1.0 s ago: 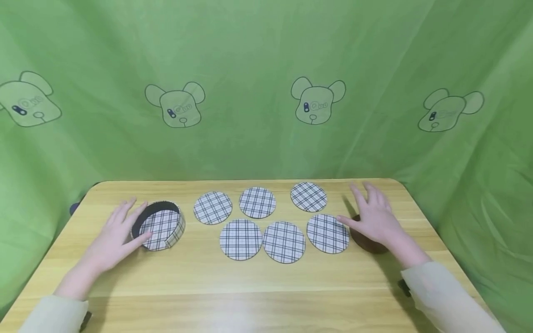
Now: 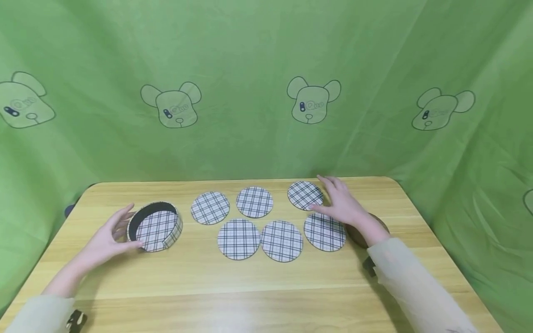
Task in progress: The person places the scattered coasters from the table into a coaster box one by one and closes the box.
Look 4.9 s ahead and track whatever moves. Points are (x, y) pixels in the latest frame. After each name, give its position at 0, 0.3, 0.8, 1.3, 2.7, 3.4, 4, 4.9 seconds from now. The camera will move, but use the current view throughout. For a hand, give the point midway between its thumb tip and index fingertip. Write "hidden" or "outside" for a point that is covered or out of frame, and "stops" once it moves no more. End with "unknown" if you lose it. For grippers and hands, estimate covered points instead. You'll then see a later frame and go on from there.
round plaid coaster: (306, 195) (306, 195) (306, 195) (304, 195) (304, 195) (301, 193) (286, 192) (267, 192)
right hand: (327, 190) (323, 188) (318, 188) (318, 192) (317, 194) (314, 193) (300, 192) (282, 193)

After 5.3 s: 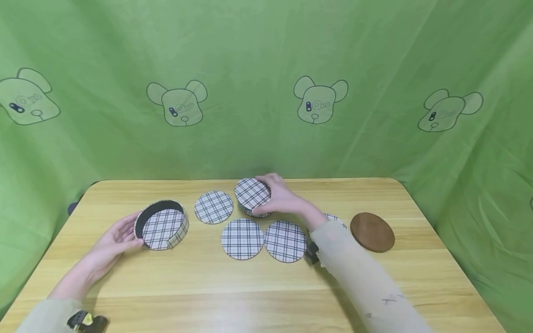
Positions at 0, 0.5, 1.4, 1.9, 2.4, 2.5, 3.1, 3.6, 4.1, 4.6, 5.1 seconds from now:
round plaid coaster: (253, 193) (222, 199) (174, 212) (163, 219) (161, 223) (161, 223) (160, 228) stops
right hand: (268, 193) (239, 198) (193, 211) (183, 216) (178, 219) (178, 220) (173, 220) (180, 216) (200, 205) (221, 198) (242, 194)

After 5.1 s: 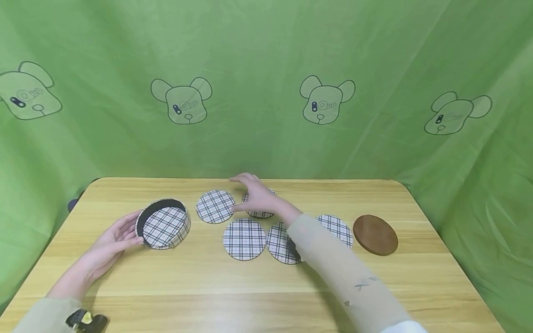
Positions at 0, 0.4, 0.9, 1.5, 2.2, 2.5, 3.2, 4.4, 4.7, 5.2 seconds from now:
round plaid coaster: (261, 203) (261, 203) (261, 203) (260, 201) (260, 202) (260, 202) (260, 202) (246, 195) (240, 192) (223, 191)
right hand: (244, 194) (256, 194) (266, 197) (270, 199) (270, 202) (270, 201) (270, 201) (258, 194) (252, 192) (236, 191)

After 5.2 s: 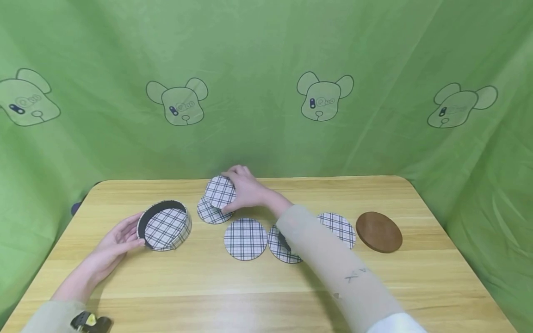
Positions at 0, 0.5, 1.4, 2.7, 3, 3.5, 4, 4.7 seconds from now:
round plaid coaster: (222, 191) (201, 198) (171, 213) (159, 223) (159, 224) (162, 226) stops
right hand: (236, 191) (216, 195) (188, 211) (175, 221) (174, 221) (175, 221) (176, 219) (191, 207)

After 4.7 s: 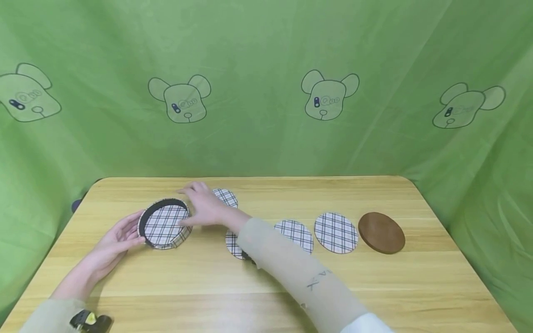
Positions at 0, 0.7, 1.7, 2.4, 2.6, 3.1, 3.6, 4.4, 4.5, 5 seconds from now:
round plaid coaster: (223, 199) (223, 199) (215, 207) (216, 206) (216, 205) (217, 205) (217, 203) (208, 199) (207, 199) (199, 200)
right hand: (193, 205) (213, 204) (226, 207) (227, 206) (227, 206) (228, 206) (229, 204) (223, 197) (222, 197) (215, 198)

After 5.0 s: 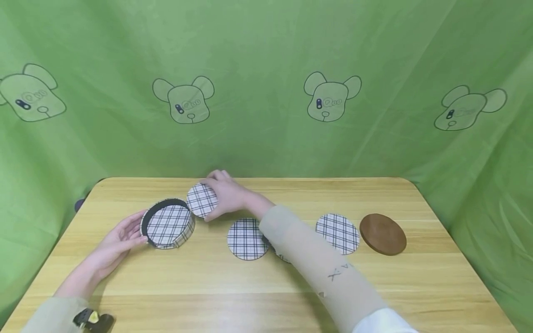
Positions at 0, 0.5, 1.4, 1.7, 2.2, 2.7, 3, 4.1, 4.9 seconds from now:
round plaid coaster: (203, 200) (193, 202) (170, 208) (166, 212) (162, 220) (161, 222) (161, 224) (166, 224) (168, 223)
right hand: (217, 198) (207, 201) (185, 207) (182, 210) (177, 218) (175, 220) (174, 222) (181, 223) (205, 221)

